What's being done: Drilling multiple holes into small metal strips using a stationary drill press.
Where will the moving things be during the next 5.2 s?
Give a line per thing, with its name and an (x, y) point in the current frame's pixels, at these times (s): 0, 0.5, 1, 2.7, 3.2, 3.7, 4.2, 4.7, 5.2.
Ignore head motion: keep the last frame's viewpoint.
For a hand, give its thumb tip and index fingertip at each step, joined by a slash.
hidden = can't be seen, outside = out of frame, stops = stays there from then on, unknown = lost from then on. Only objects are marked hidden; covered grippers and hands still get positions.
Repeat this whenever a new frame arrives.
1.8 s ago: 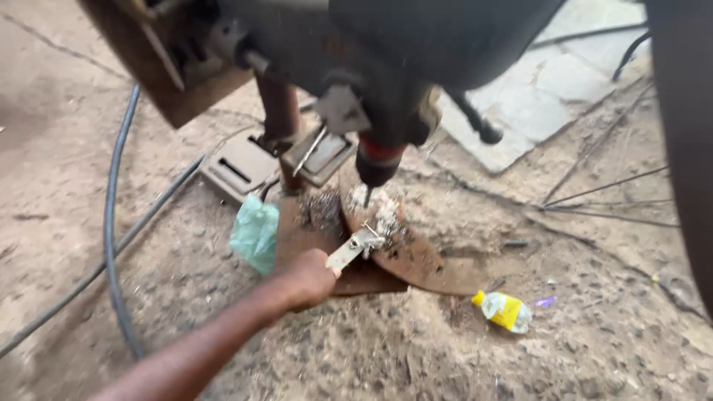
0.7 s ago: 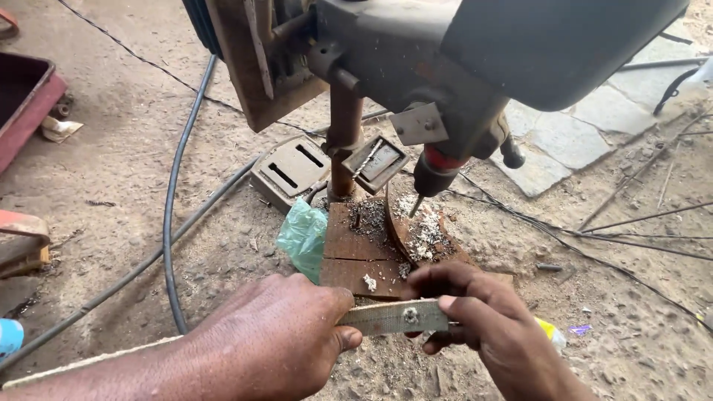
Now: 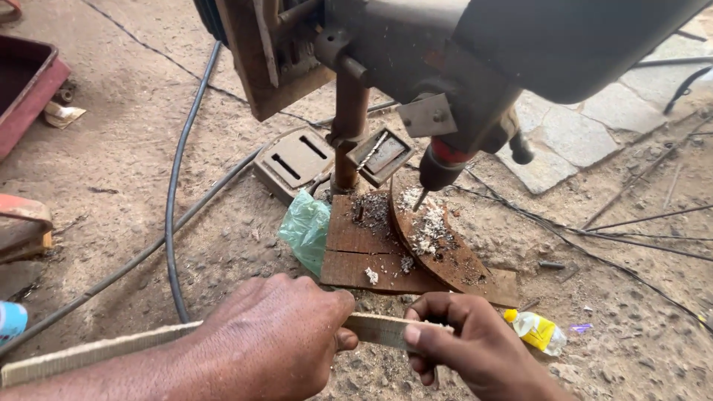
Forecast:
long pale flat strip: (223, 332) (226, 333) (269, 320) (374, 260) (373, 258) (375, 258) (376, 254) (377, 254) (368, 250)
drill press feed lever: (518, 143) (518, 143) (518, 143) (518, 143) (538, 130) (559, 116) (556, 111) (555, 120) (556, 121)
left hand: (350, 343)/(323, 345) (350, 359)/(314, 360) (338, 344)/(319, 335) (399, 239)/(400, 252) (397, 242)/(398, 253) (399, 245)/(394, 255) (398, 243)/(392, 247) (398, 239)/(397, 248) (401, 234)/(391, 236)
right hand: (409, 322)/(405, 336) (398, 371)/(387, 354) (442, 323)/(435, 283) unknown

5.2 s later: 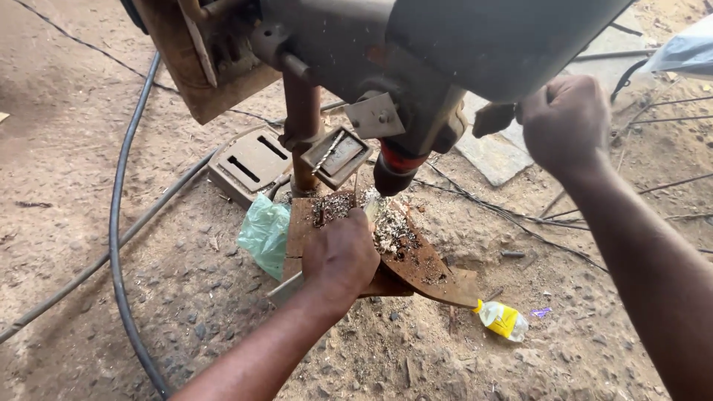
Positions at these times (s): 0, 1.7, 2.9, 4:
left hand: (365, 233)/(356, 236) (349, 236)/(345, 224) (355, 235)/(348, 237) (366, 236)/(356, 241)
right hand: (531, 78)/(531, 127) (600, 41)/(621, 41) (536, 49)/(558, 27) (550, 40)/(576, 18)

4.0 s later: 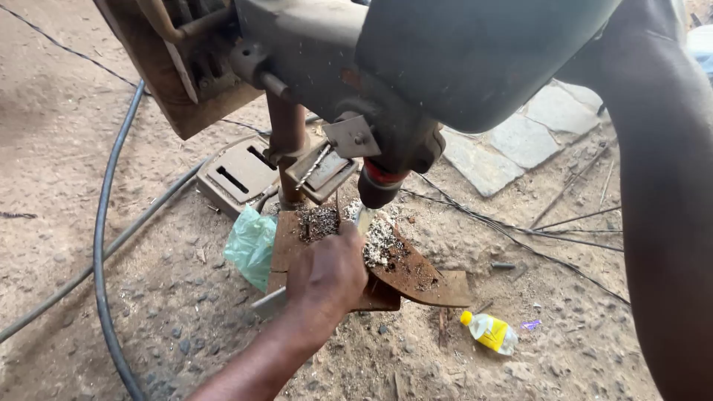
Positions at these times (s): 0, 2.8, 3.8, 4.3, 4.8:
long pale flat strip: (323, 263) (336, 266) (345, 268) (335, 271) (343, 267)
left hand: (357, 244)/(348, 248) (352, 253)/(353, 264) (353, 249)/(344, 238) (356, 242)/(353, 250) (355, 243)/(345, 241)
right hand: (539, 48)/(564, 26) (647, 81)/(648, 79) (526, 100)/(531, 133) (520, 94)/(530, 132) (529, 90)/(535, 127)

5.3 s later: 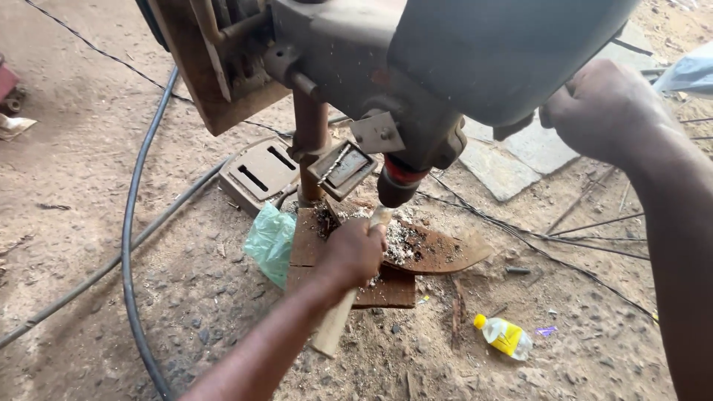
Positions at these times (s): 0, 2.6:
long pale flat strip: (350, 276) (282, 302)
drill press feed lever: (517, 126) (467, 132)
left hand: (380, 239)/(380, 247) (303, 298)/(302, 309)

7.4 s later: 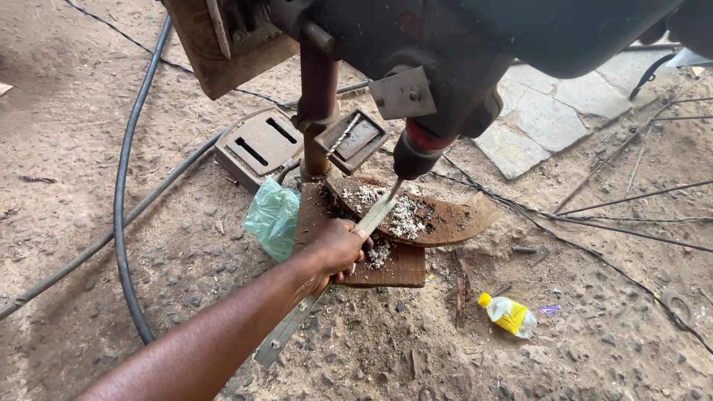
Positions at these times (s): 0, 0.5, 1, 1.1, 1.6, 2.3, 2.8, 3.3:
long pale flat strip: (324, 273) (321, 270) (332, 270) (334, 271) (334, 269) (333, 268) (320, 253) (317, 253)
drill press feed lever: hidden hidden (544, 81) (546, 80) (536, 87) (518, 92) (519, 95) (515, 99)
left hand: (359, 238)/(366, 246) (359, 239)/(365, 249) (368, 227)/(373, 244) (368, 226)/(372, 244) (367, 222)/(371, 244) (367, 217)/(369, 237) (383, 215)/(374, 225) (370, 229)/(363, 215)

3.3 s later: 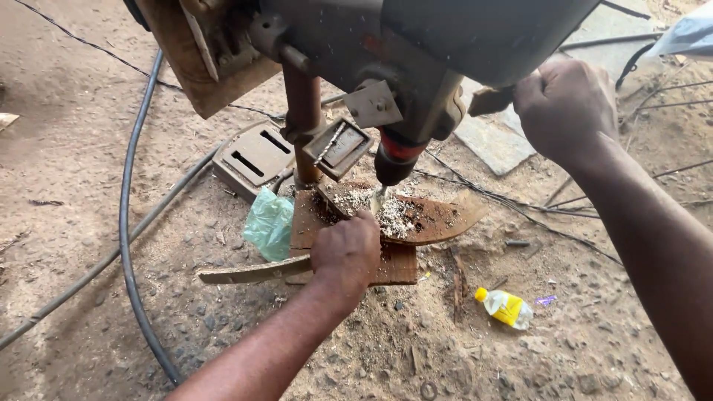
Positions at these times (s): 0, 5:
long pale flat strip: (312, 261) (281, 261)
drill press feed lever: (494, 100) (469, 122)
left hand: (363, 234)/(356, 222) (339, 248)/(330, 243)

